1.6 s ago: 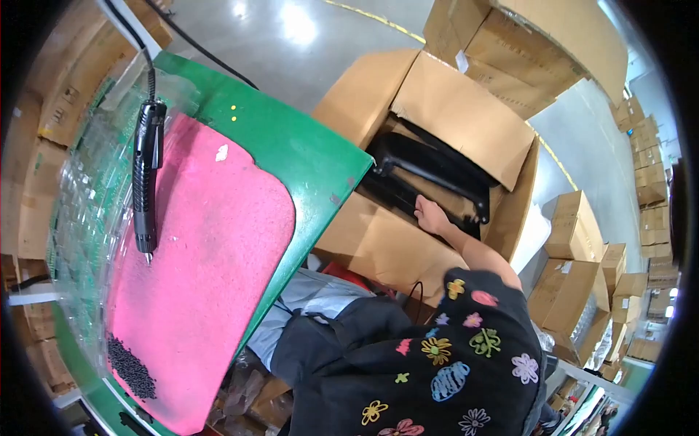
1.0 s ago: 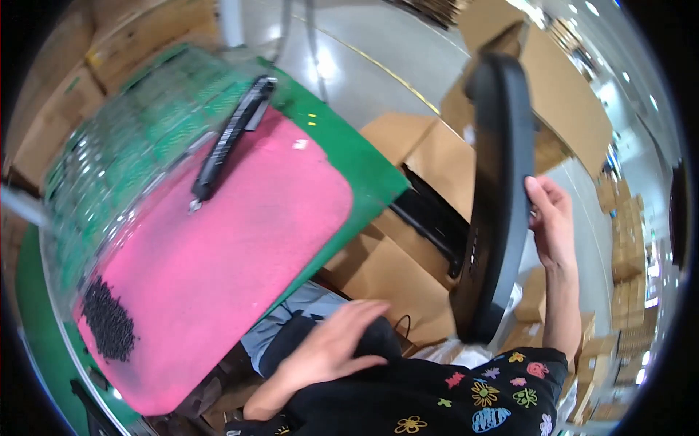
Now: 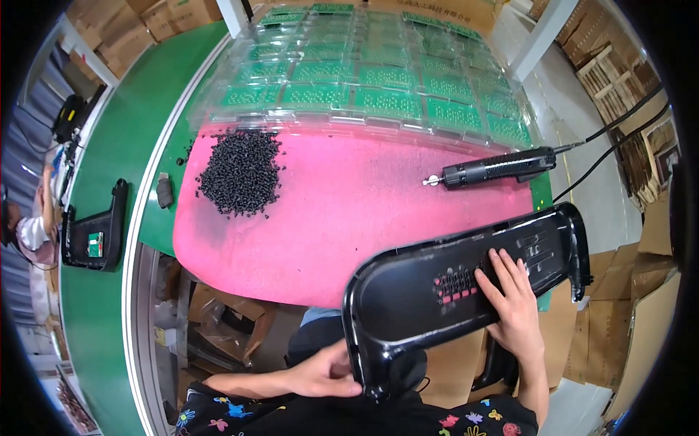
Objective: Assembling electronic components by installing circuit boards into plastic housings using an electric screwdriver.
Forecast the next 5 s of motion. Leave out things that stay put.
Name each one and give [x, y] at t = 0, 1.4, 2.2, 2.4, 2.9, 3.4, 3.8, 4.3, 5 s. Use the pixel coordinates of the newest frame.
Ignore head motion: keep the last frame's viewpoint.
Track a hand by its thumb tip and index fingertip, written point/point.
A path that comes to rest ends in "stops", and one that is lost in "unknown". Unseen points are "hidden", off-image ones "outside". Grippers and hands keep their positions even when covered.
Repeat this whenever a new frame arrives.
black plastic housing: [464, 286] [421, 251] [446, 256] [431, 252] [412, 258] [406, 238] [403, 245] [404, 241] [404, 259]
green circuit board: [424, 21] [424, 21] [424, 21] [424, 21] [424, 21] [424, 21] outside outside [370, 98]
left hand: [358, 393]/[384, 344] [364, 419]/[396, 417] [386, 193]/[397, 176] [361, 189]/[383, 166] [352, 196]/[356, 177] [349, 172]/[355, 162] [352, 181]/[357, 169] [356, 183]/[361, 170] [346, 147]/[359, 87]
right hand: [486, 313]/[480, 273] [425, 374]/[431, 372] [464, 263]/[468, 262] [458, 63]/[456, 49] [436, 44]/[428, 31] [435, 44]/[435, 27] [428, 37]/[426, 27] [431, 29]/[418, 4] [436, 129]/[446, 102]

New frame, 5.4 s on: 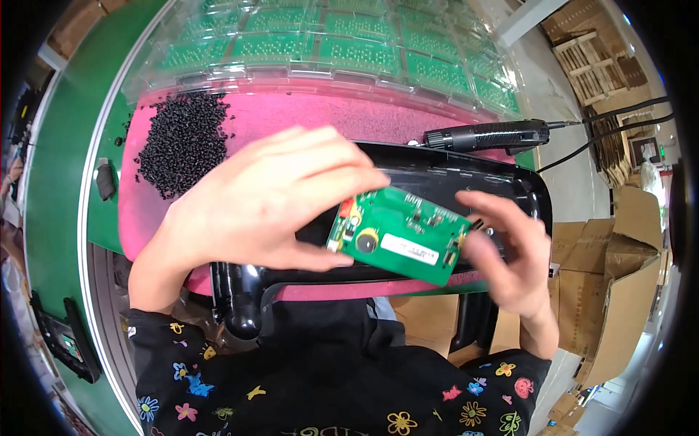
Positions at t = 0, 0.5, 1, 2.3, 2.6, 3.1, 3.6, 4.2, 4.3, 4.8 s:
green circuit board: [400, 233] [377, 213] [375, 206] [370, 213] stops
black electric screwdriver: [486, 136] [486, 136] [486, 136] [495, 128] [491, 103] [500, 174] [510, 197] [501, 200] [506, 199] [528, 195]
small bunch of black screws: hidden hidden hidden hidden hidden [380, 188] [373, 190] [366, 195] [371, 193] [414, 196]
left hand: [333, 244]/[379, 178] [323, 247]/[341, 188] [325, 242]/[342, 181] [224, 115]/[233, 100] [231, 104]/[229, 97] [356, 182]/[362, 168] [351, 201]/[353, 179] [351, 203]/[352, 182] [351, 193]/[349, 179] [342, 224]/[343, 215]
right hand: [458, 249]/[462, 199] [421, 247]/[430, 197] [419, 238]/[424, 191] [538, 120]/[557, 107] [503, 86]/[488, 66] [595, 173]/[563, 112] [600, 242]/[586, 162] [581, 253]/[570, 162] [592, 255]/[582, 163] [575, 195]/[553, 133]

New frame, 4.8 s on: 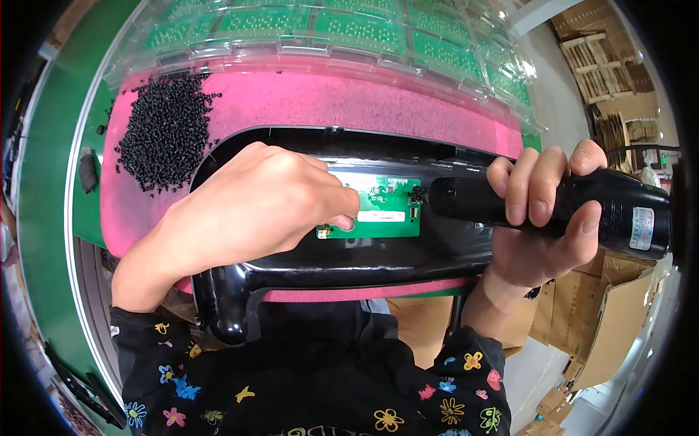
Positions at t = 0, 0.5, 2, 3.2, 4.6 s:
black electric screwdriver: [546, 205] [530, 184] [520, 251] [440, 151] [489, 211]
small bunch of black screws: [417, 195] [400, 194] [379, 215] hidden [310, 243]
left hand: [334, 220]/[336, 210] [323, 213]/[326, 204] [352, 234]/[339, 212] [315, 160]/[319, 142] [342, 185]/[332, 172]
right hand: [600, 215]/[581, 139] [537, 182]/[518, 125] [606, 315]/[616, 240] [352, 192]/[375, 80] [552, 234]/[505, 125]

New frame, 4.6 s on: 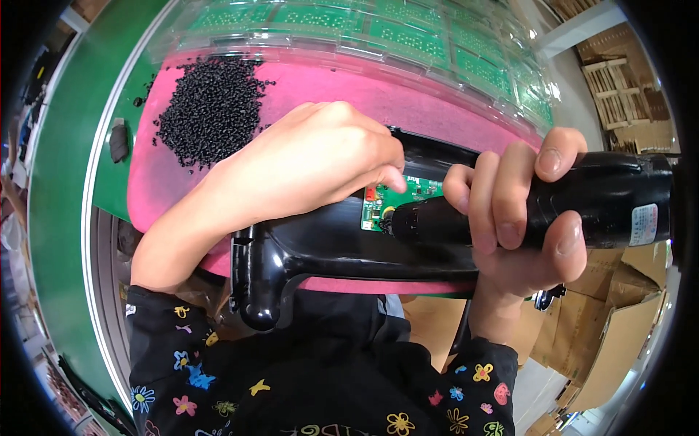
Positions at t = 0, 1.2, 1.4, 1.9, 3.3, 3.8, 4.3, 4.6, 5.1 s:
black plastic housing: [388, 246] [388, 246] [388, 246] [388, 246] [388, 246] [388, 246] [451, 224] [452, 208] [139, 175]
green circuit board: [400, 201] [400, 201] [400, 201] [400, 201] [400, 201] [400, 201] [409, 219] [393, 206] hidden
black electric screwdriver: [535, 207] [540, 243] [553, 253] [558, 257] [571, 224] [572, 228] [541, 141] [512, 138] [512, 138]
small bunch of black screws: [387, 223] [385, 223] [411, 224] hidden hidden hidden hidden hidden hidden
left hand: [392, 183]/[382, 169] [380, 209]/[376, 189] [395, 223]/[395, 201] [401, 243]/[414, 187] [368, 146]/[376, 118] [365, 147]/[372, 119] [348, 156]/[344, 133] [336, 144]/[323, 130] [41, 151]/[30, 147]
right hand: [584, 220]/[549, 141] [597, 329]/[594, 229] [623, 331]/[630, 250] [632, 332]/[639, 237] [596, 255]/[570, 194] [569, 270]/[548, 203] [578, 165]/[579, 157] [547, 282]/[567, 295] [431, 295]/[428, 296]

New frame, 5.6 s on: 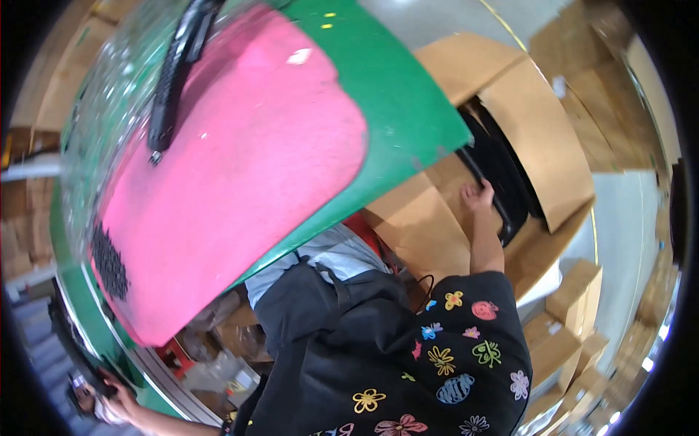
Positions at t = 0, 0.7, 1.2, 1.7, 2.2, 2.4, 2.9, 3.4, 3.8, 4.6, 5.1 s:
black plastic housing: [79, 349] [109, 374] stops
black plastic housing: [491, 180] [479, 181] [358, 39] [78, 286] [124, 248] [143, 249] [180, 267] stops
green circuit board: hidden outside outside outside outside outside [82, 203] [94, 248] [97, 274] [140, 293] [152, 250]
left hand: outside [64, 281]/[65, 266] [116, 201]/[122, 183] [143, 233]/[141, 222] [154, 232]/[145, 224] [157, 237]/[148, 227] [101, 226]/[54, 206] [115, 262]/[74, 241] [130, 288]/[87, 246] [174, 315]/[149, 267] [179, 282]/[153, 235]
right hand: [480, 177]/[470, 181] [514, 172]/[505, 182] [483, 171]/[494, 173] [152, 86]/[145, 79] outside outside [95, 167]/[74, 181] [112, 188]/[84, 192] [145, 236]/[98, 183] [232, 283]/[182, 234] [236, 219]/[197, 182]

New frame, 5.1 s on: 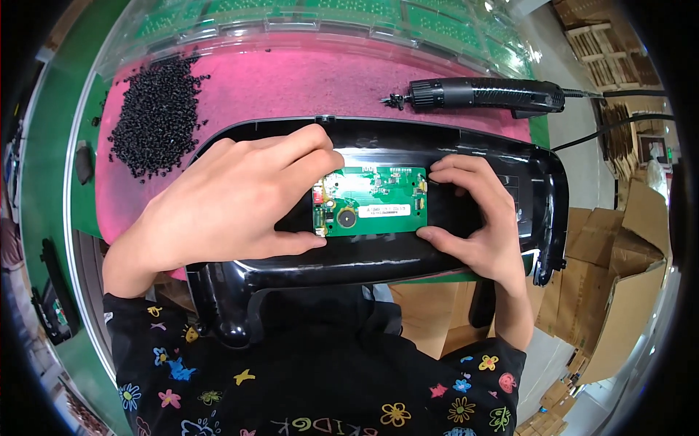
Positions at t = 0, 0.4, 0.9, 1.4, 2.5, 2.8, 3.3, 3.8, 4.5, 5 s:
black electric screwdriver: [486, 95] [486, 95] [486, 95] [486, 95] [530, 212] [528, 202] [548, 217] [541, 235] [540, 234] [559, 196]
left hand: [298, 233]/[331, 164] [298, 231]/[331, 163] [303, 230]/[337, 163] [322, 220]/[334, 154] [346, 259]/[363, 239] [340, 221]/[340, 197] [337, 177]/[331, 157] [332, 205]/[324, 180] [331, 197]/[331, 178] [322, 221]/[328, 199]
right hand: [429, 229]/[440, 179] [429, 227]/[440, 177] [429, 229]/[439, 175] [566, 106]/[564, 93] [659, 248]/[639, 196] [647, 255]/[630, 194] [651, 290]/[648, 226] [639, 318]/[642, 252] [624, 346]/[643, 267] [616, 213]/[581, 140]

